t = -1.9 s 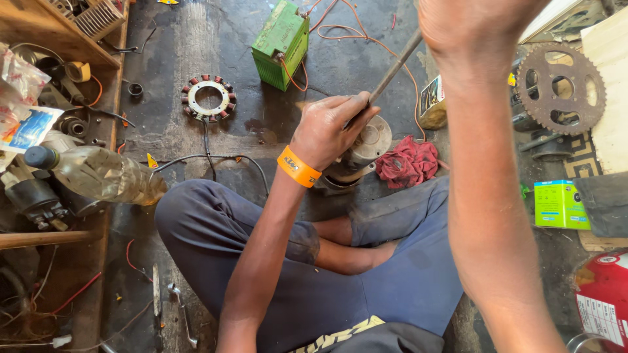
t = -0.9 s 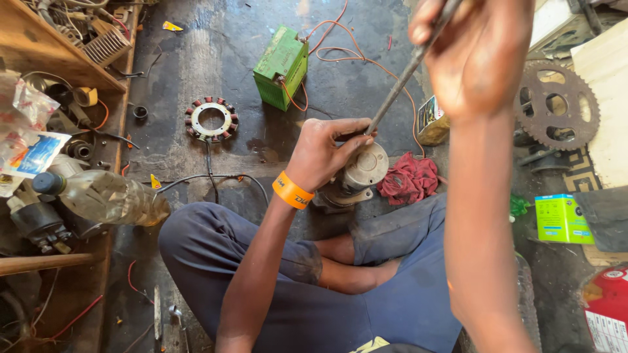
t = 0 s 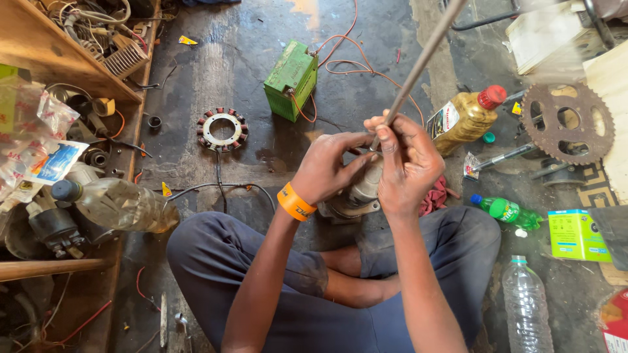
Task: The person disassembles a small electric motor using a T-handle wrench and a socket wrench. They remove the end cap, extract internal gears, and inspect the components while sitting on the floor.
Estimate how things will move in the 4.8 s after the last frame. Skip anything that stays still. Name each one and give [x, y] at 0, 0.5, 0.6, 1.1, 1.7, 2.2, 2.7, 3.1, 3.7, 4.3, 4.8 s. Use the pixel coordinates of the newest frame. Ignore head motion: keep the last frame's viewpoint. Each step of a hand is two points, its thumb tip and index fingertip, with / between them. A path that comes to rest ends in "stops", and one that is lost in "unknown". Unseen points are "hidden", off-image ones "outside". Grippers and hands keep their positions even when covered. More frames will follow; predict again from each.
metal T-handle wrench: [428, 51] [392, 55] [389, 68] [423, 57] [415, 57] [404, 47] [436, 39] [431, 22] [413, 34] [488, 51] [459, 42]
left hand: [374, 160]/[373, 141] [369, 149]/[359, 128] [371, 151]/[361, 129] [370, 154]/[365, 135] [367, 153]/[366, 128] [369, 150]/[359, 133] [366, 156]/[359, 135] [367, 136]/[357, 125] [370, 147]/[371, 120] [372, 156]/[376, 121] [374, 147]/[367, 121]
right hand: [383, 127]/[387, 115] [363, 133]/[376, 119] [365, 133]/[375, 122] [380, 129]/[387, 112] [365, 135]/[377, 124] [362, 136]/[379, 122] [374, 137]/[378, 129] [363, 123]/[369, 110] [371, 132]/[381, 113] [377, 131]/[389, 110] [366, 135]/[376, 116]

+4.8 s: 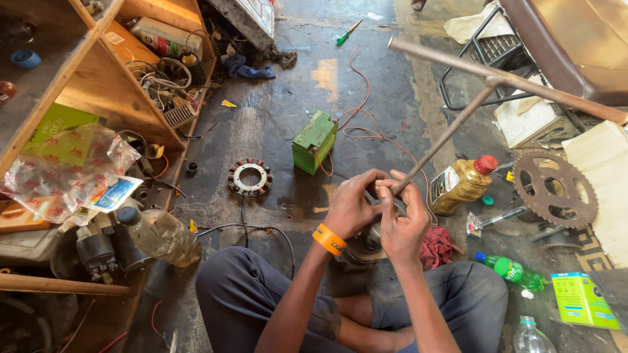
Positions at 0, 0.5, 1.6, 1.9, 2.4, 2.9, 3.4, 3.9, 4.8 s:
metal T-handle wrench: [463, 118] [486, 159] [460, 140] [460, 106] [447, 98] [424, 101] [459, 100] [462, 104] [412, 105]
left hand: [391, 200]/[384, 177] [389, 202]/[383, 178] [382, 203]/[387, 171] [383, 194]/[379, 176] [382, 200]/[385, 178] [346, 182]/[339, 155] [330, 169]/[334, 160] [386, 200]/[389, 182] [384, 204]/[387, 183]
right hand: [384, 189]/[393, 173] [387, 190]/[393, 170] [384, 186]/[389, 166] [375, 187]/[386, 167] [376, 187]/[380, 171] [381, 184]/[375, 174] [381, 186]/[380, 174] [386, 189]/[393, 163] [379, 189]/[383, 170]

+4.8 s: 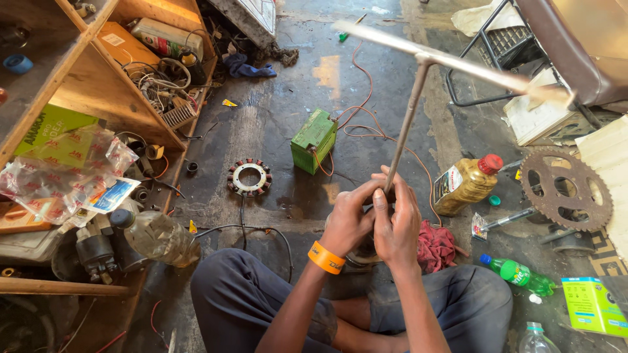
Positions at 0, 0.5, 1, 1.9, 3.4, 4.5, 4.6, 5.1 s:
metal T-handle wrench: [412, 103] [455, 135] [502, 123] [457, 129] [463, 103] [456, 90] [455, 90] [485, 155]
left hand: [384, 205]/[386, 183] [390, 202]/[387, 184] [387, 203]/[390, 177] [390, 198]/[387, 187] [390, 193]/[380, 189] [385, 204]/[389, 186] [385, 203]/[389, 186] [384, 210]/[384, 190]

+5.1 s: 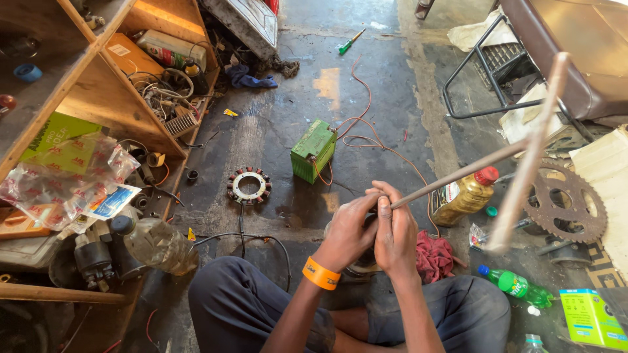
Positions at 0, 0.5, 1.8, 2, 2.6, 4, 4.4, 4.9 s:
metal T-handle wrench: [478, 165] [443, 150] [468, 150] [449, 162] [484, 143] [441, 119] [467, 129] [463, 126]
right hand: [386, 199]/[377, 184] [381, 199]/[376, 186] [380, 199]/[380, 183] [380, 199]/[376, 185] [379, 197]/[377, 184] [395, 189]/[404, 168] [394, 195]/[409, 172] [406, 193]/[416, 157]

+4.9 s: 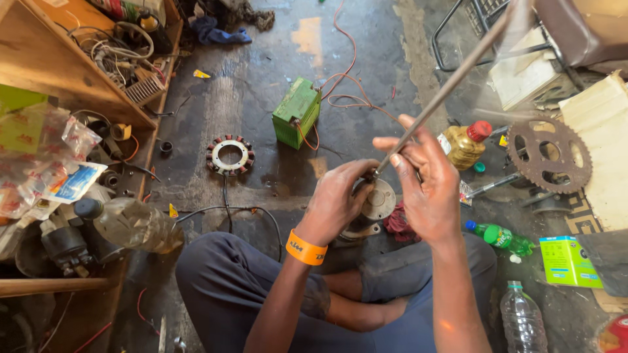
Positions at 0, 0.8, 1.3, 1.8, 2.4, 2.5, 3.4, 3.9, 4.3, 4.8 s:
metal T-handle wrench: [454, 80] [459, 98] [447, 89] [461, 95] [468, 83] [477, 89] [492, 99] [499, 92] [502, 93] [497, 83]
left hand: [371, 189]/[375, 165] [374, 184]/[378, 164] [378, 184]/[377, 159] [386, 175]/[367, 163] [388, 182]/[375, 153] [384, 186]/[389, 160] [386, 181]/[381, 154] [386, 183]/[376, 160] [383, 185]/[384, 164] [386, 183]/[387, 152]
right hand: [394, 157]/[404, 116] [402, 155]/[396, 125] [381, 159]/[387, 138] [377, 157]/[384, 140] [393, 156]/[395, 128] [393, 155]/[396, 130] [388, 152]/[386, 128] [384, 154]/[392, 124] [390, 152]/[391, 125] [393, 146]/[393, 123]

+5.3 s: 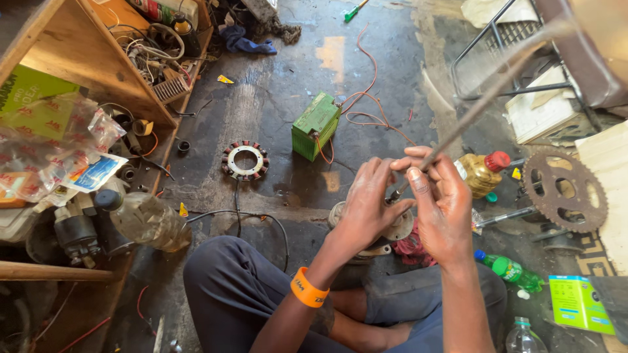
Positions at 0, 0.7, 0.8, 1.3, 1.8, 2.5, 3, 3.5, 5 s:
metal T-handle wrench: [485, 100] [473, 143] [469, 150] [511, 153] [500, 121] [470, 100] [484, 93] [495, 99] [497, 103]
left hand: [408, 202]/[401, 166] [386, 182]/[375, 163] [319, 139]/[316, 127] [285, 142]/[286, 133] [393, 204]/[400, 180] [404, 203]/[397, 185] [394, 202]/[378, 187] [399, 202]/[385, 190] [402, 204]/[391, 185]
right hand: [411, 171]/[409, 151] [409, 171]/[415, 152] [408, 173]/[412, 154] [401, 182]/[412, 164] [413, 189]/[415, 154] [405, 185]/[414, 159] [394, 180]/[402, 166] [404, 182]/[406, 160] [404, 185]/[408, 167]

